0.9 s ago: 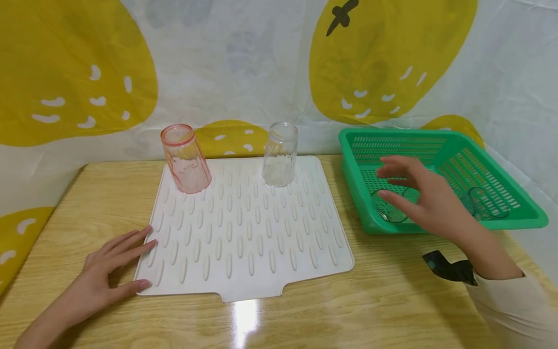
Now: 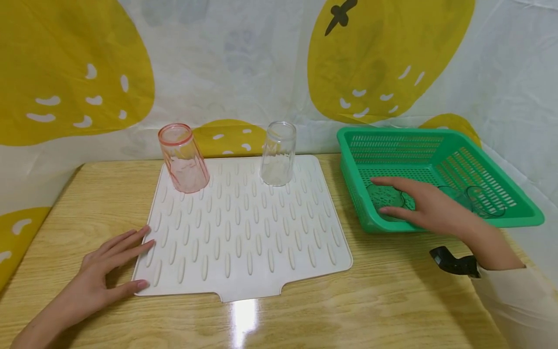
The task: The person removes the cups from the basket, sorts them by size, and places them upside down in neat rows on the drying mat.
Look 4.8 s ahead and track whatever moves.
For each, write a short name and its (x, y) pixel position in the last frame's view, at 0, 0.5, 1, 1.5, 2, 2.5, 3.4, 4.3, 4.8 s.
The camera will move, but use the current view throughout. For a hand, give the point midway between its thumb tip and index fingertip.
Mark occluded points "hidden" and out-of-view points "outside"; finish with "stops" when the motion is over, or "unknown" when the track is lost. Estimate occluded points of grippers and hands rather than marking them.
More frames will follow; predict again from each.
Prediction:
small green glass: (385, 205) (385, 202) (385, 197) (387, 184) (387, 167) (361, 176) (295, 206) (265, 224) (264, 233)
left hand: (154, 266) (153, 266) (154, 266) (154, 266) (159, 265) (177, 253) (235, 236) (254, 227) (252, 235)
right hand: (384, 198) (381, 195) (380, 191) (393, 179) (407, 162) (382, 174) (319, 204) (290, 225) (287, 229)

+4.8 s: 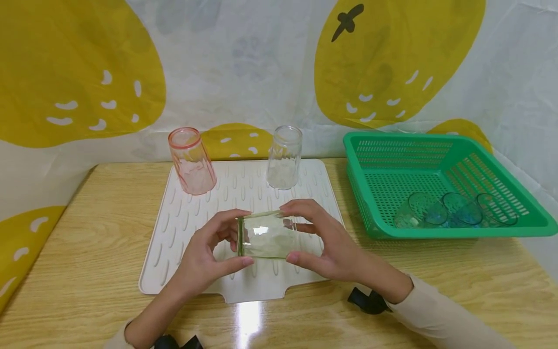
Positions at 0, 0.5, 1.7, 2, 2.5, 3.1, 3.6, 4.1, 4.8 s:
small green glass: (267, 236) (260, 238) (260, 221) (251, 208) (231, 192) (198, 192) (180, 200) (180, 207) (177, 212)
left hand: (255, 238) (257, 241) (216, 232) (181, 233) (155, 245) (155, 262) (153, 266) unknown
right hand: (290, 233) (273, 249) (270, 233) (262, 218) (244, 202) (209, 197) (188, 205) (185, 210) (184, 213)

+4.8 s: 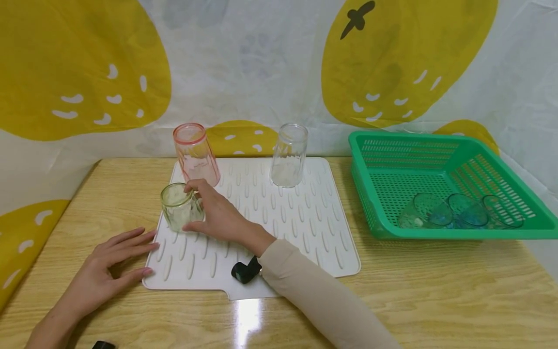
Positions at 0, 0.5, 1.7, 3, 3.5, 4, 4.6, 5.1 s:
right hand: (188, 209) (184, 208) (182, 207) (276, 181) (337, 179) (380, 187) (417, 199) (429, 204)

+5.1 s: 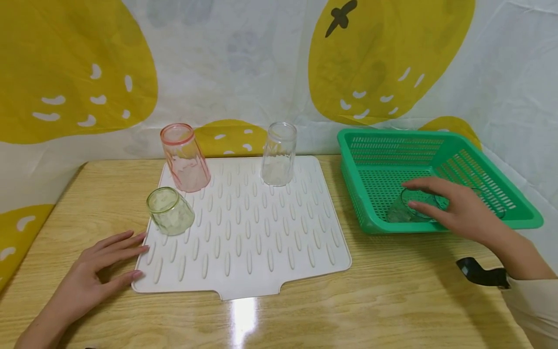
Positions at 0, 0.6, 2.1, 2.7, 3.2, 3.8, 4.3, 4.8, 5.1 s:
small green glass: (413, 206) (412, 206) (407, 183) (394, 171) (359, 175) (302, 192) (262, 213) (247, 227) (255, 225)
left hand: (146, 264) (146, 265) (140, 257) (139, 244) (180, 247) (222, 241) (237, 231) (246, 229) (253, 225)
right hand: (416, 198) (410, 203) (420, 185) (418, 173) (380, 175) (322, 195) (284, 217) (272, 226) (273, 223)

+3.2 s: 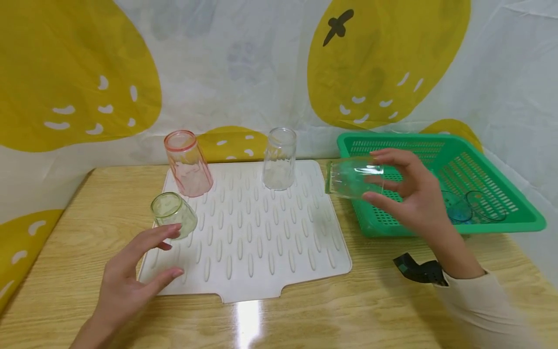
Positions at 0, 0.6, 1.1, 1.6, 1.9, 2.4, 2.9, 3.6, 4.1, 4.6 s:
small green glass: (356, 179) (300, 196) (261, 216) (246, 231) (254, 228) (260, 225) (255, 223) (260, 202) (257, 195) (250, 190)
left hand: (182, 250) (222, 244) (236, 235) (246, 232) (252, 228) (259, 219) (255, 220) (216, 247) (178, 266) (159, 270)
right hand: (377, 179) (320, 199) (283, 220) (270, 230) (272, 226) (271, 226) (263, 234) (270, 209) (269, 202) (261, 196)

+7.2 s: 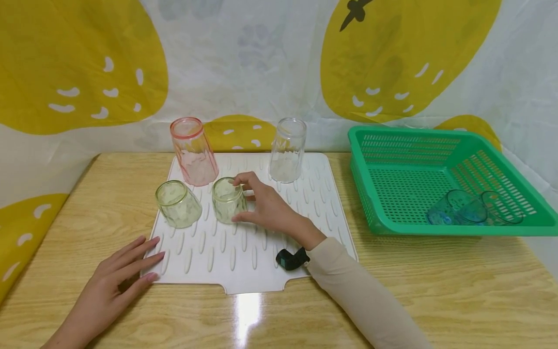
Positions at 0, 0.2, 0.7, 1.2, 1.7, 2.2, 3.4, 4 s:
right hand: (238, 202) (238, 202) (239, 200) (242, 183) (258, 179) (308, 180) (418, 184) (456, 190)

